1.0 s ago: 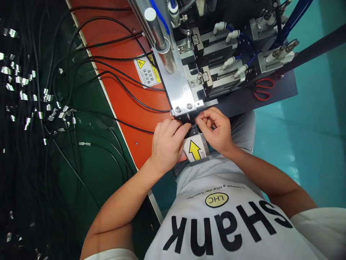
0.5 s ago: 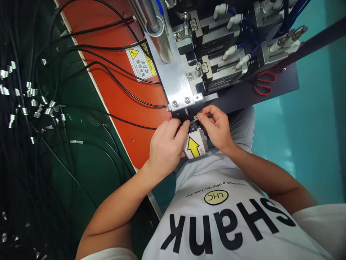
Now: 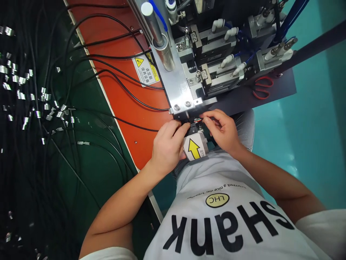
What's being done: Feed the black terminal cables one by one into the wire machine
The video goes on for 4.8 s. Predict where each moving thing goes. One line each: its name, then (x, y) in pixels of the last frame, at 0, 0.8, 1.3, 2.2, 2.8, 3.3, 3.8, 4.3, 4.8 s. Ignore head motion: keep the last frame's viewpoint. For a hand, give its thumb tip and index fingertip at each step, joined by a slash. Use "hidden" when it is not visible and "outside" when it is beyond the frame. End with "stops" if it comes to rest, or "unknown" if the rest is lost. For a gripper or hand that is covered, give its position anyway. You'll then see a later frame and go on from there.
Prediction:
black terminal cable: (132, 125) (132, 122) (127, 123) (127, 105) (122, 92) stops
black terminal cable: hidden hidden hidden hidden hidden (97, 148) (88, 140) (80, 142) (87, 160)
left hand: (183, 134)/(190, 125) (165, 146)/(173, 128) (170, 148)/(173, 130) (114, 106)/(119, 103) (133, 161)/(135, 154) (103, 174)/(110, 162) (97, 183)/(112, 177) (112, 170)/(119, 167) (187, 178)/(186, 171)
right hand: (204, 119)/(201, 119) (212, 118)/(209, 124) (218, 126)/(214, 128) (224, 131)/(222, 133) (231, 141)/(228, 141) (231, 149)/(228, 148) (235, 153)/(229, 151) (225, 161)/(221, 161) (214, 159)/(206, 153)

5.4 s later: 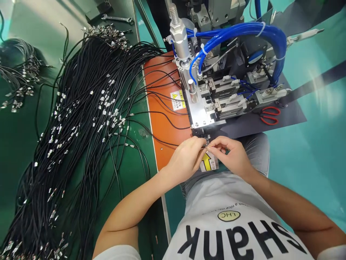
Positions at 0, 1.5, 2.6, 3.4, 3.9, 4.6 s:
black terminal cable: (150, 134) (158, 135) (158, 133) stops

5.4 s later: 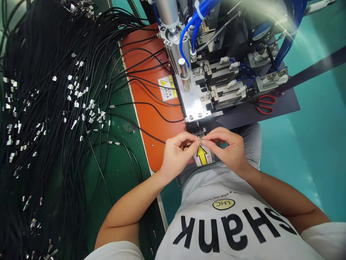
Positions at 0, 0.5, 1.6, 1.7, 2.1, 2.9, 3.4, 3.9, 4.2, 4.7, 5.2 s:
black terminal cable: (142, 130) (149, 128) (152, 126) (153, 126) (153, 125) (152, 126) (152, 126) (148, 125) (142, 125) (141, 125) (145, 124)
left hand: (203, 143)/(201, 144) (194, 135)/(198, 130) (193, 133)/(200, 130) (192, 133)/(200, 130) (193, 133)/(200, 130) (193, 134)/(200, 130) (194, 136)/(200, 130) (192, 136)/(200, 130) (190, 137)/(201, 130) (190, 137)/(200, 130) (193, 138)/(201, 131)
right hand: (203, 142)/(202, 142) (207, 127)/(208, 129) (206, 126)/(208, 129) (206, 126)/(208, 129) (206, 126)/(209, 129) (207, 127)/(209, 129) (209, 125)/(210, 126) (208, 123)/(207, 127) (205, 124)/(204, 127) (209, 124)/(209, 130) (209, 124)/(209, 129)

